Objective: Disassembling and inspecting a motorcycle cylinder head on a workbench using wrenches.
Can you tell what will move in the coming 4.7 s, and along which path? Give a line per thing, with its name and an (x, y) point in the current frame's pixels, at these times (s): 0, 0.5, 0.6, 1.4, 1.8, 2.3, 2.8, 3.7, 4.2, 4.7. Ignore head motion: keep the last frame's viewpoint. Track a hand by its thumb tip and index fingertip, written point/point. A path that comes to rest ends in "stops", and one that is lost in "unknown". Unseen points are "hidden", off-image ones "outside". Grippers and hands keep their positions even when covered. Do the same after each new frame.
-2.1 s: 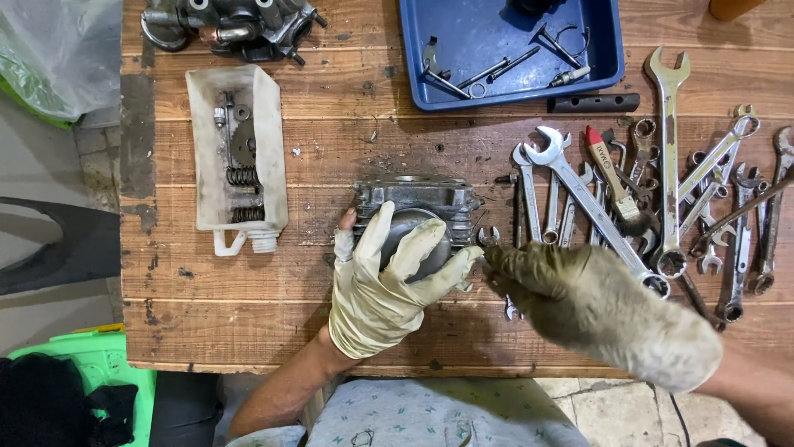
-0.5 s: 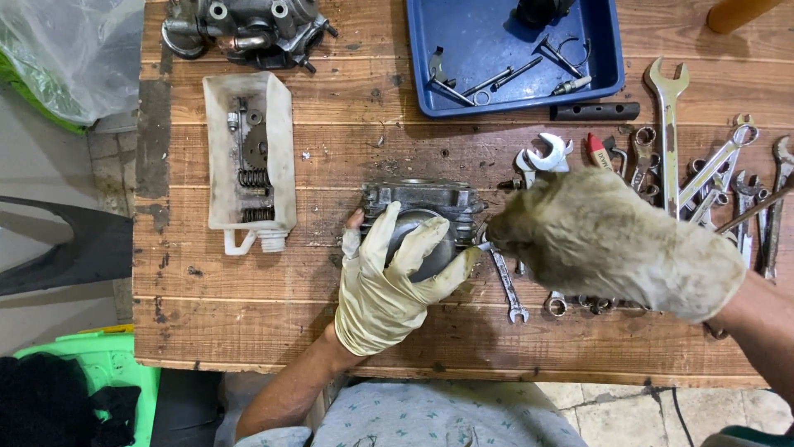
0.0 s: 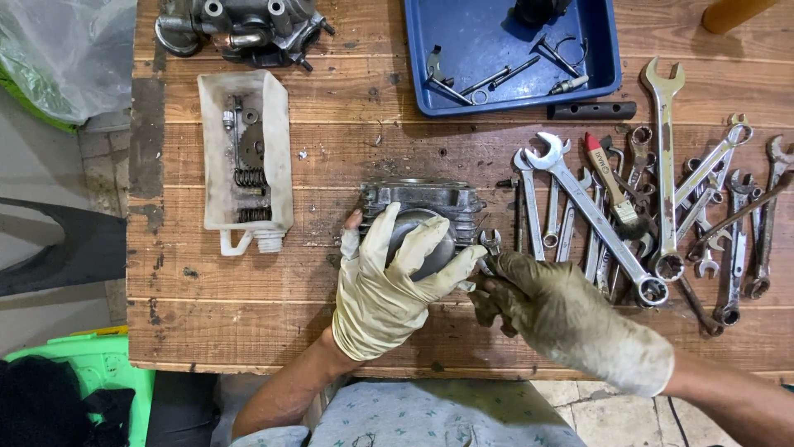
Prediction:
small silver combination wrench: (495, 276) (517, 264) (514, 255) (487, 235) (500, 259) (494, 276) (505, 259) (482, 241) (499, 258) (497, 276)
left hand: (472, 282)/(475, 250) (450, 266)/(458, 250) (451, 265)/(460, 250) (442, 264)/(478, 253) (469, 267)/(475, 247) (462, 262)/(477, 248) (436, 262)/(463, 251) (454, 264)/(476, 258) (460, 274)/(473, 254) (461, 261)/(477, 252)
right hand: (507, 286)/(492, 276) (555, 248)/(519, 247) (543, 237)/(516, 242) (509, 230)/(512, 243) (508, 273)/(498, 280) (499, 295)/(484, 290) (519, 257)/(518, 260) (523, 204)/(532, 201) (538, 225)/(529, 219) (513, 263)/(505, 299)

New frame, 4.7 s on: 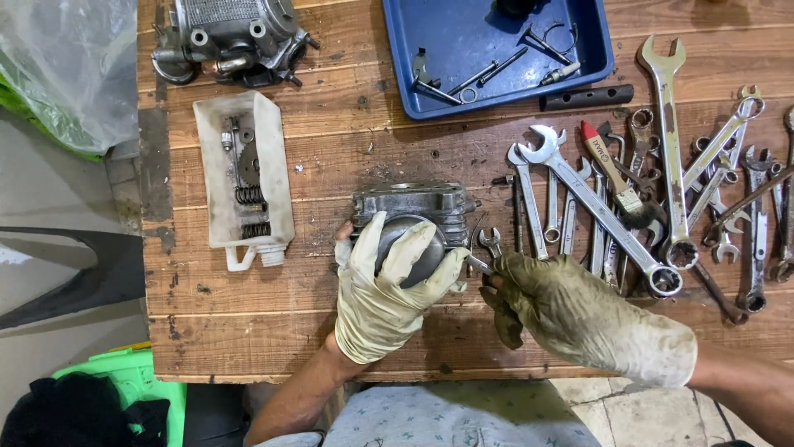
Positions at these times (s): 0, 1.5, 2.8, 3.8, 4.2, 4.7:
grey metal cylinder head with domed cover: (412, 231) (409, 240) (409, 228) (396, 205) (405, 206) (396, 205)
small silver combination wrench: (493, 273) (516, 259) (487, 216) (405, 118) (425, 109) (499, 187)
left hand: (448, 262)/(461, 252) (426, 266)/(453, 249) (373, 225)/(372, 190) (385, 263)/(327, 194) (418, 247)/(394, 168) (411, 219)/(373, 170)
right hand: (508, 259)/(502, 296) (542, 278)/(537, 271) (440, 217)/(448, 206) (402, 152)/(395, 150) (413, 153)/(409, 123) (515, 194)/(490, 185)

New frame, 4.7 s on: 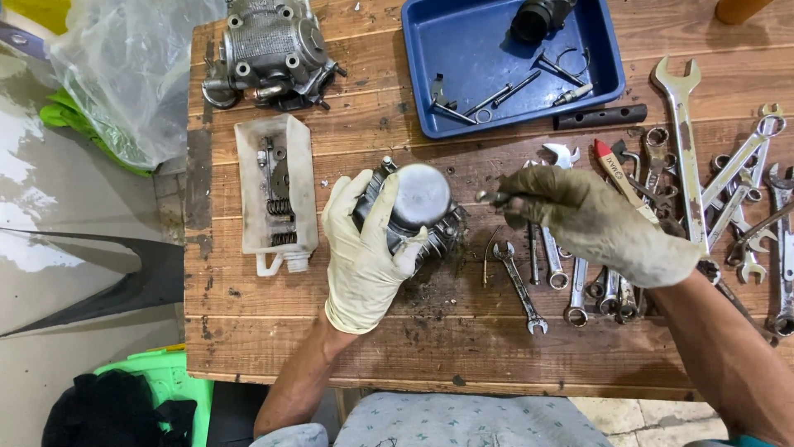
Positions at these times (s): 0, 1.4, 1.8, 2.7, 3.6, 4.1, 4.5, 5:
small silver combination wrench: (506, 199) (481, 223) (480, 225) hidden (550, 234) stops
left hand: (424, 228)/(390, 182) (415, 230)/(449, 228) (436, 246)/(427, 202) (438, 246)/(418, 206) (362, 209)/(343, 158) (362, 190)/(362, 155) (373, 184)/(369, 157) (364, 232)/(357, 203)
right hand: (523, 207)/(499, 198) (496, 230)/(475, 210) (495, 237)/(479, 225) (510, 214)/(501, 210) (481, 175)/(430, 179) (470, 162)/(420, 176) (480, 175)/(431, 161) (460, 198)/(428, 170)

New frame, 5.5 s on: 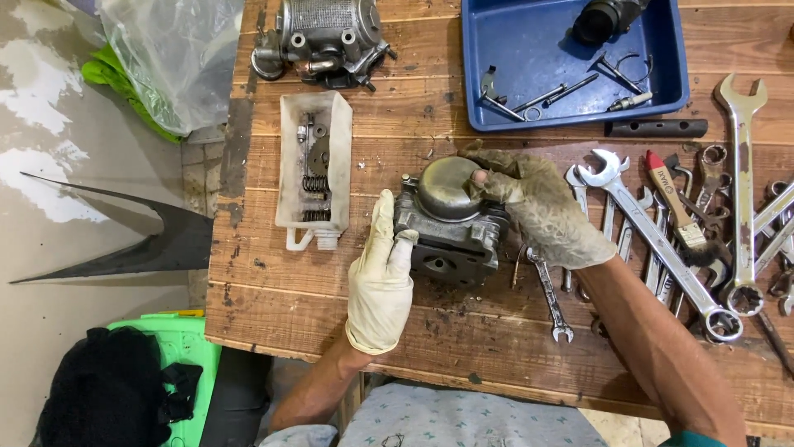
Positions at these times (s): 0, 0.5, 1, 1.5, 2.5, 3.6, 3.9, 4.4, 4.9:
grey metal cylinder head with domed cover: (452, 223) (456, 207) (454, 200) (459, 193) (450, 208) (450, 207) (450, 208) (450, 203) (450, 196)
left hand: (414, 229)/(390, 188) (429, 192)/(411, 153) (423, 171)/(417, 139) (420, 166)/(417, 137) (421, 194)/(410, 173) (412, 203)/(404, 177) (414, 202)/(406, 177) (405, 185)/(404, 163) (406, 167)/(405, 156)
right hand: (455, 173)/(456, 140) (522, 181)/(502, 143) (480, 169)/(483, 128) (473, 159)/(479, 123) (481, 193)/(482, 142) (473, 177)/(478, 135) (474, 176)/(477, 138) (475, 169)/(477, 137) (477, 155)/(476, 130)

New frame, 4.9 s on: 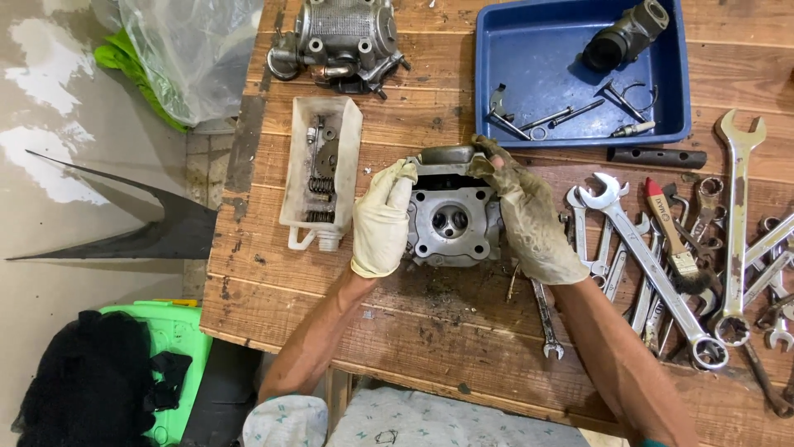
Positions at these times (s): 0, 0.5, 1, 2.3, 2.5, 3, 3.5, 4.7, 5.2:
grey metal cylinder head with domed cover: (452, 209) (448, 205) (450, 203) (452, 193) stops
left hand: (411, 177)/(411, 166) (412, 175)/(415, 169) (418, 169)/(409, 141) (458, 284)/(452, 242) (450, 285)/(449, 277) (440, 287)/(440, 303) (418, 301)/(419, 303) (408, 381)/(419, 377) (360, 427)/(378, 397)
right hand: (481, 171)/(481, 147) (512, 171)/(501, 147) (494, 174)/(489, 142) (461, 256)/(454, 208) (452, 288)/(451, 244) (451, 271)/(442, 255) (424, 274)/(414, 284) (446, 373)/(440, 355) (456, 315)/(445, 317)

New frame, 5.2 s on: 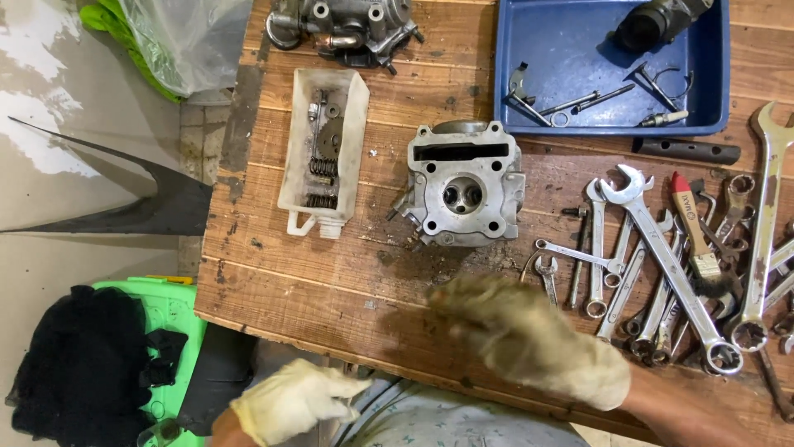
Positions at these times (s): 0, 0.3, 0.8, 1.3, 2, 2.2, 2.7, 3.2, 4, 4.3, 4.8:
left hand: (354, 422)/(373, 391) (342, 415)/(363, 355) (452, 305)/(440, 257) (459, 290)/(457, 277) (441, 402)/(466, 435) (413, 386)/(397, 383) (319, 369)/(328, 335) (405, 194)/(396, 156) (496, 269)/(503, 243) (505, 277)/(501, 268) (524, 297)/(512, 293)
right hand: (461, 318)/(449, 320) (543, 271)/(508, 238) (521, 280)/(492, 255) (507, 278)/(481, 254) (492, 289)/(486, 298) (493, 318)/(489, 325) (598, 244)/(559, 216) (586, 196)/(579, 173) (533, 279)/(524, 232) (538, 289)/(503, 231) (519, 313)/(501, 263)

